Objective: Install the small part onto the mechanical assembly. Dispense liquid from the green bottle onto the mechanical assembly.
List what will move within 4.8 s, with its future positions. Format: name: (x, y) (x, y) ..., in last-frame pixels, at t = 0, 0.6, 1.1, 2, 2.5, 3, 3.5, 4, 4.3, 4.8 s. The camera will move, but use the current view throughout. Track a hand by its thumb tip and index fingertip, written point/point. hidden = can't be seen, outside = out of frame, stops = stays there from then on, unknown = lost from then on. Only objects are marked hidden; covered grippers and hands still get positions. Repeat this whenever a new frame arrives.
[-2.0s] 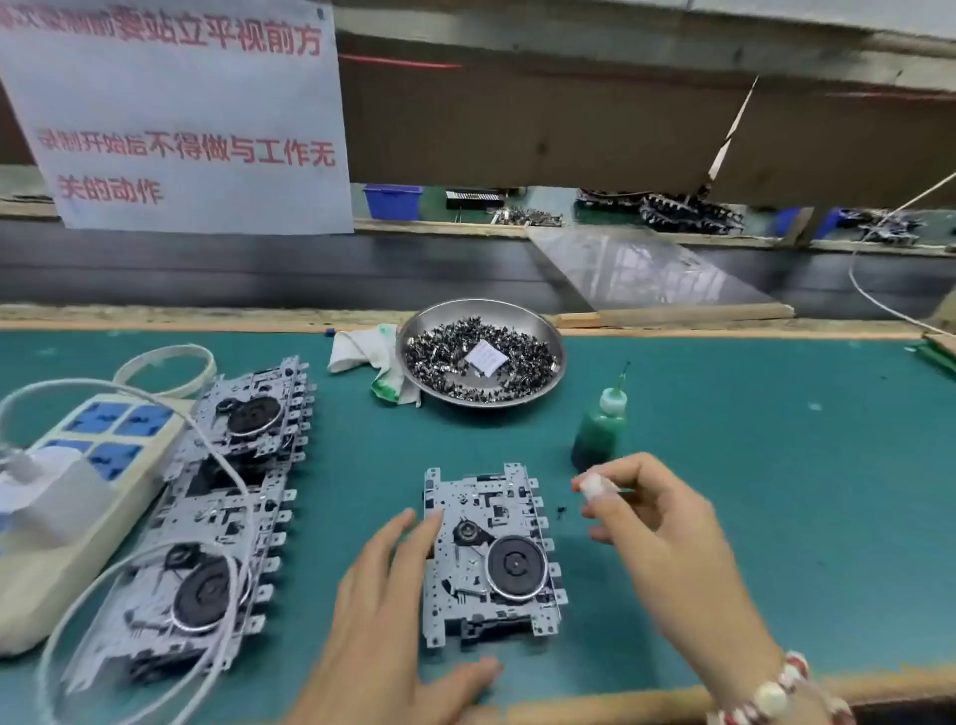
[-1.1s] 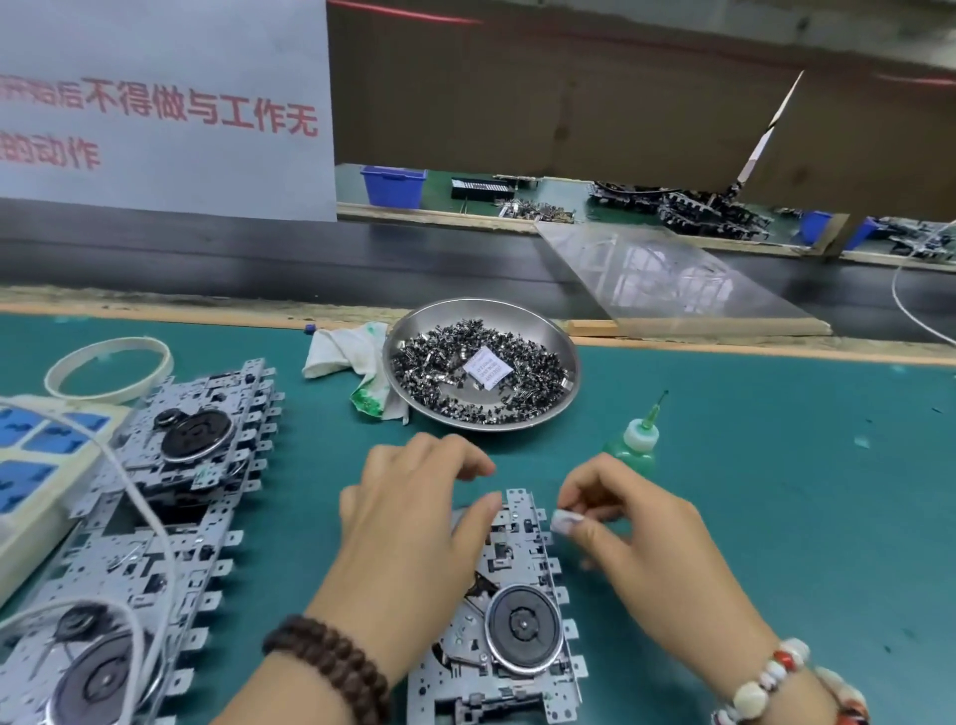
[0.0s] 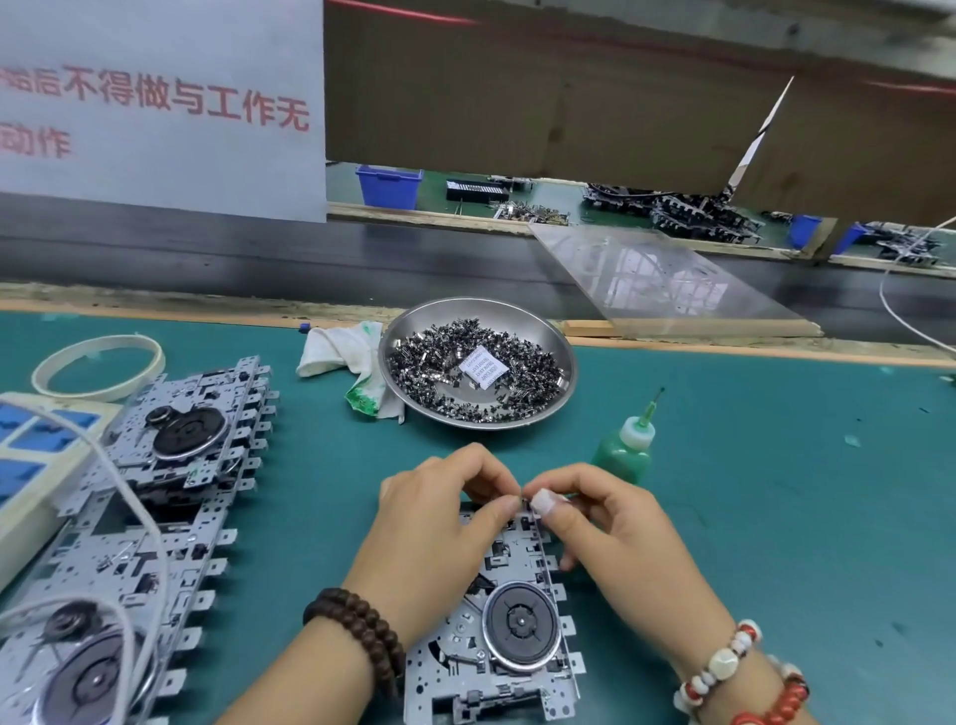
green squeeze bottle with needle tip: (623, 456) (623, 456) (623, 456) (623, 456) (623, 456) (623, 456) (623, 456) (619, 470) (623, 459) (657, 475)
left hand: (526, 488)/(523, 502) (523, 502)/(515, 514) (514, 495)/(513, 513) (514, 492)/(513, 511) (514, 493)/(513, 512) (512, 496)/(515, 510) (512, 514)/(531, 524) (474, 469)/(480, 466) (479, 476)/(481, 506) (478, 486)/(479, 513)
right hand: (528, 494)/(517, 500) (519, 516)/(523, 528) (519, 514)/(524, 532) (531, 518)/(517, 525) (521, 520)/(515, 519) (525, 523)/(516, 513) (523, 521)/(524, 507) (593, 487)/(613, 452) (617, 483)/(603, 456) (678, 465)/(671, 459)

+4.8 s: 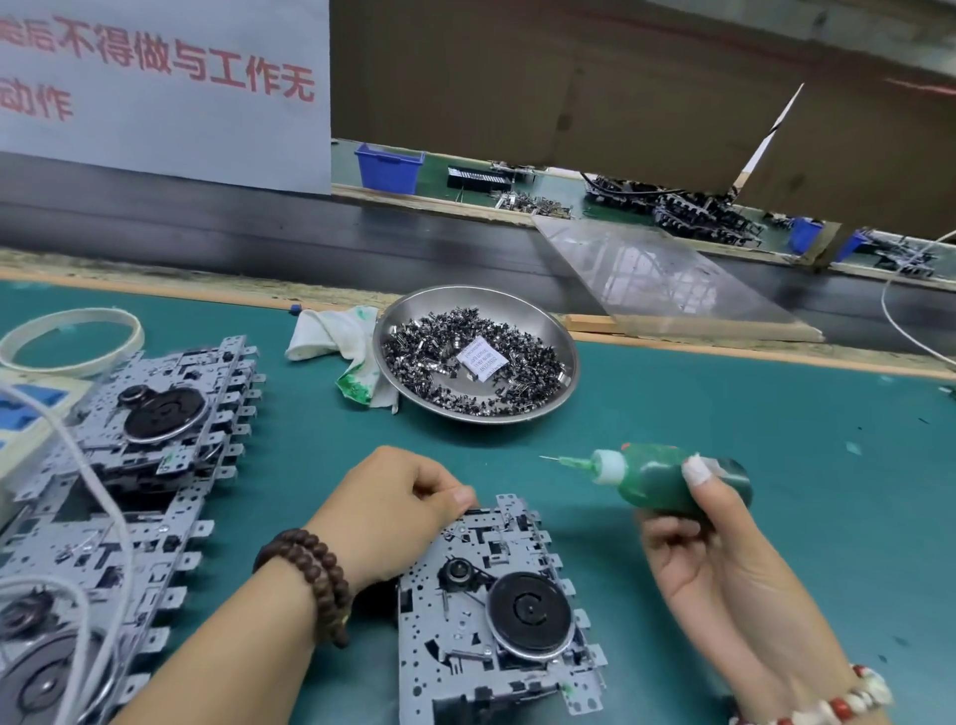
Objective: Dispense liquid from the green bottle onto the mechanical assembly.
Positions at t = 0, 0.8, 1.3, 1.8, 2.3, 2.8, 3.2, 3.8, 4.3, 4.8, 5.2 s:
green squeeze bottle with needle tip: (669, 478) (666, 495) (656, 496) (658, 495) (654, 496) (659, 498) (662, 499) (670, 495) (660, 499) (726, 478) (578, 520)
left hand: (474, 482)/(475, 511) (478, 479)/(474, 516) (476, 479)/(476, 514) (478, 479)/(474, 514) (476, 479)/(476, 513) (479, 483)/(476, 517) (479, 481)/(476, 517) (477, 482)/(477, 516) (479, 482)/(476, 518) (478, 480)/(483, 509) (486, 469)/(489, 497)
right hand: (691, 468)/(684, 462) (671, 488)/(635, 465) (667, 492)/(629, 464) (669, 493)/(632, 460) (667, 498)/(631, 463) (672, 495)/(635, 464) (664, 486)/(637, 472) (672, 487)/(652, 483) (658, 472)/(639, 471) (767, 457)/(734, 440) (578, 491)/(557, 495)

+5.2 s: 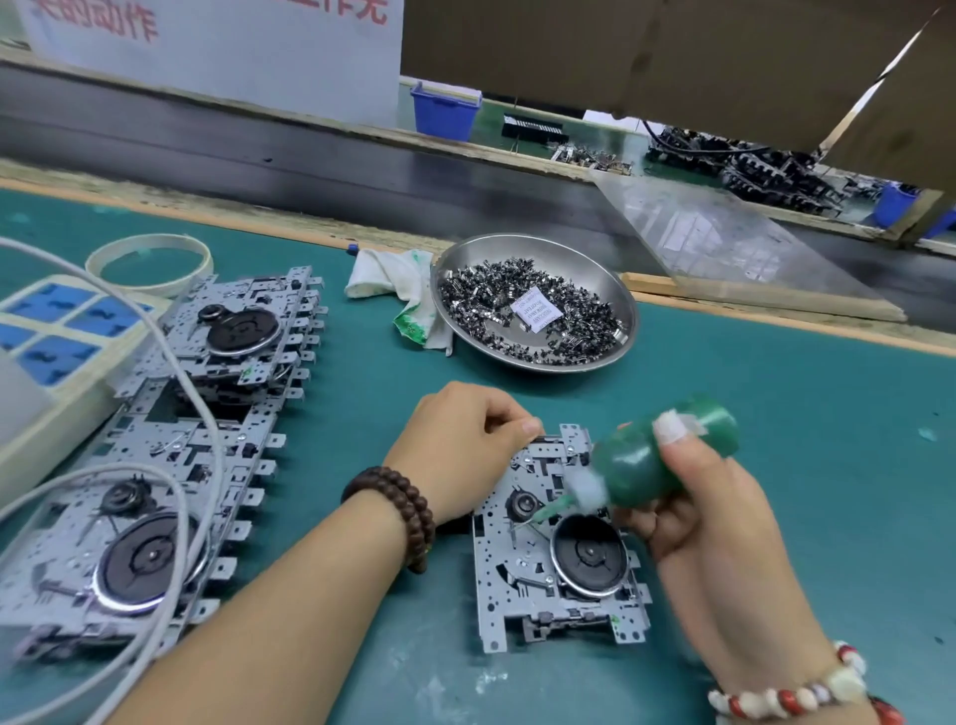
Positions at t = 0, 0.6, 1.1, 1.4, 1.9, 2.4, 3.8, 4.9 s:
green squeeze bottle with needle tip: (654, 456) (651, 463) (645, 461) (647, 459) (636, 445) (673, 431) (704, 410) (756, 435)
white cloth with green stains: (399, 292) (399, 292) (399, 292) (399, 292) (399, 292) (399, 292) (488, 332) (422, 347)
left hand: (540, 414)/(542, 441) (543, 411)/(543, 437) (542, 413)/(542, 436) (544, 412)/(546, 436) (542, 412)/(543, 433) (541, 413)/(540, 444) (546, 402)/(555, 385) (497, 367)/(499, 374)
right hand: (653, 430)/(623, 438) (639, 441)/(626, 448) (593, 430)/(611, 434) (637, 434)/(614, 426) (609, 426)/(612, 424) (676, 388)/(645, 410) (734, 386)/(674, 389) (762, 393)/(754, 410)

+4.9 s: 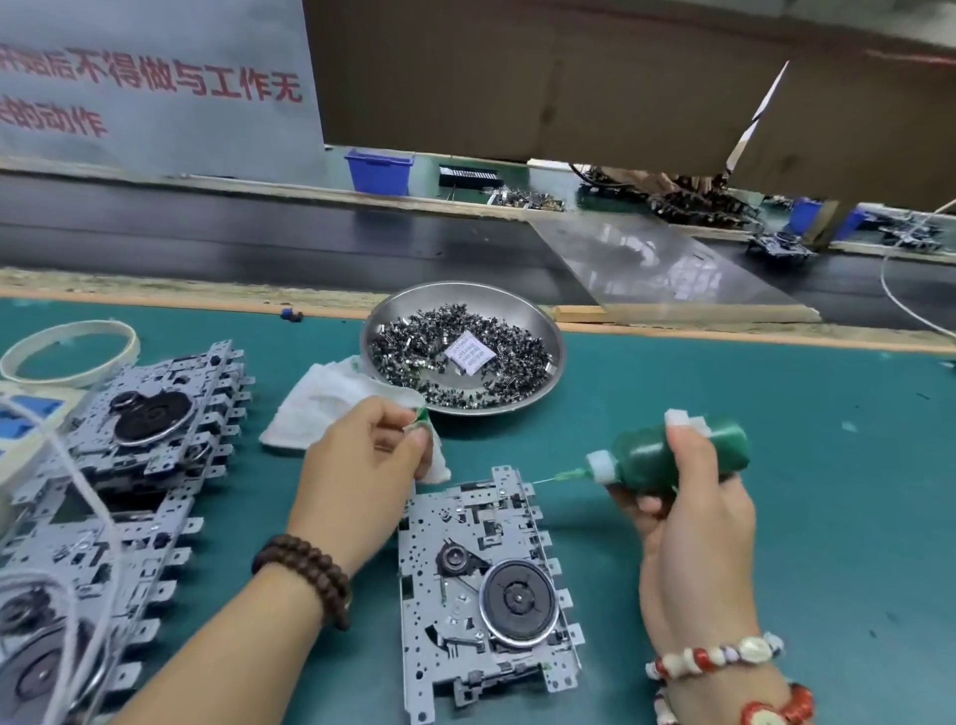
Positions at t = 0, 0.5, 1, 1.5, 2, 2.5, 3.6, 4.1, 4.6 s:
green squeeze bottle with needle tip: (669, 456) (647, 454) (645, 453) (647, 453) (648, 453) (649, 454) (548, 486) (555, 483) (525, 474)
white cloth with green stains: (341, 410) (342, 421) (339, 423) (341, 422) (343, 423) (344, 425) (304, 435) (296, 436) (296, 435)
left hand: (425, 418)/(425, 425) (450, 433)/(445, 449) (451, 434)/(445, 452) (450, 435)/(444, 454) (453, 434)/(441, 452) (450, 433)/(441, 450) (446, 425)/(438, 445) stops
right hand: (669, 415)/(664, 432) (637, 429)/(632, 438) (632, 428)/(628, 440) (631, 428)/(630, 440) (631, 424)/(633, 437) (638, 424)/(637, 436) (529, 468)/(517, 469) (533, 463)/(525, 467) (485, 467)/(499, 463)

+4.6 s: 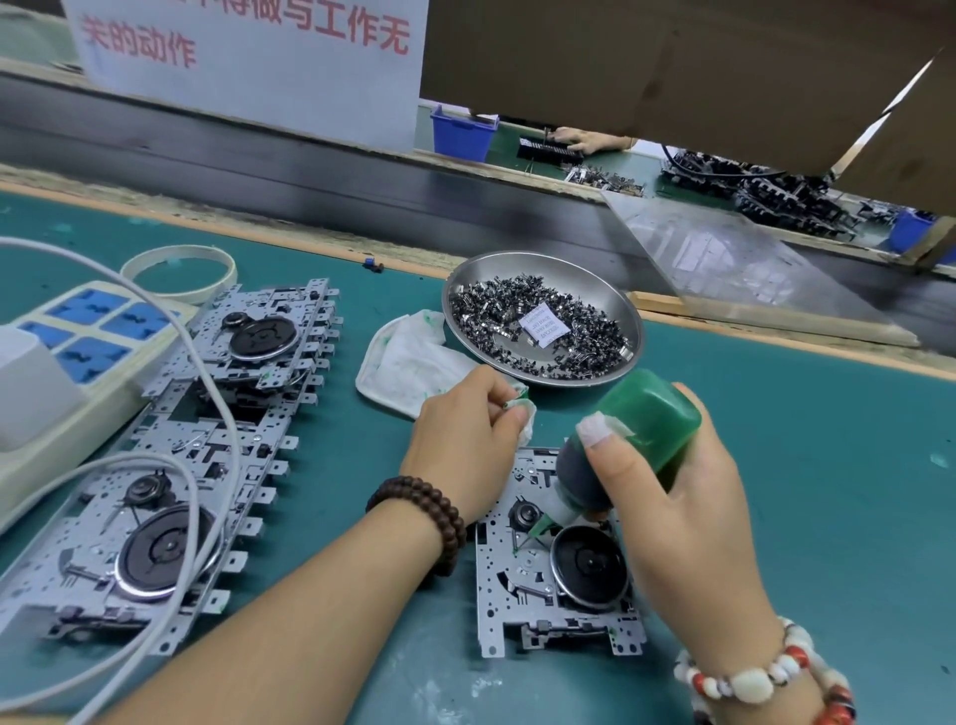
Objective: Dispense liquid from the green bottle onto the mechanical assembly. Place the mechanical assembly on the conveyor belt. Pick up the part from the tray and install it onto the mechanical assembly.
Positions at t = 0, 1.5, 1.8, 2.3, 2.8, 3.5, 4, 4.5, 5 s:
grey metal cassette mechanism with black flywheel: (554, 556) (579, 540) (655, 442) (784, 216) (760, 250) (797, 233) stops
grey metal cassette mechanism with black flywheel: (249, 338) (249, 338) (249, 338) (249, 338) (249, 338) (249, 338) (308, 307) (384, 231) (608, 483)
green squeeze bottle with needle tip: (623, 442) (668, 471) (668, 471) (668, 471) (668, 471) (668, 471) (675, 472) (695, 438) (719, 415)
white cloth with green stains: (421, 366) (455, 515) stops
left hand: (525, 388)/(520, 403) (515, 488)/(488, 512) (583, 419)/(531, 415) (710, 194)/(721, 213) (736, 257)/(721, 262) (586, 317)/(620, 318) (338, 330)/(255, 262) (422, 263)/(342, 183) (635, 499)/(562, 371)
right hand: (592, 427)/(597, 428) (596, 581)/(608, 595) (604, 563)/(650, 548) (794, 244)/(801, 264) (779, 272)/(762, 286) (718, 435)/(711, 457) (629, 515)/(652, 453) (659, 470)/(696, 417) (614, 473)/(599, 491)

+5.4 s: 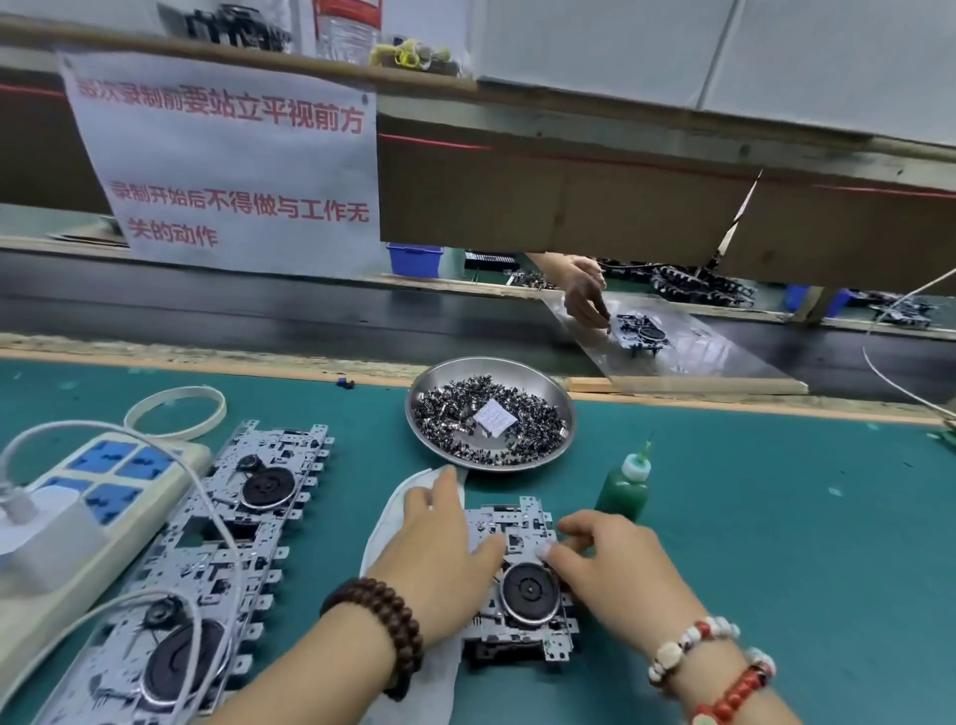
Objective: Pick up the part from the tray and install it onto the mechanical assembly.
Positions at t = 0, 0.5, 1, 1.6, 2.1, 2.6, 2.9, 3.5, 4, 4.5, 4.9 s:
white cloth with green stains: (403, 576) (418, 534) (349, 509) (354, 548) stops
tiny black and metal part: hidden hidden (476, 433) (495, 438) (515, 487) (522, 491) (523, 493) (519, 501) (522, 497) (521, 505) (522, 505)
left hand: (505, 519)/(458, 445) (371, 561)/(428, 469) (427, 504)/(460, 449) (466, 493)/(491, 458) (510, 459)/(511, 469) (528, 488)/(523, 495) (516, 488)/(514, 499) (522, 493)/(517, 506) (525, 492)/(524, 501) (511, 490)/(520, 492) (510, 489)/(521, 493)
right hand: (539, 533)/(543, 523) (472, 437)/(473, 433) (482, 421)/(480, 427) (501, 434)/(494, 434) (514, 489)/(511, 488) (521, 493)/(520, 498) (530, 495)/(516, 484) (520, 506)/(520, 498) (522, 501)/(522, 503) (523, 507)/(526, 512) (526, 510)/(531, 517)

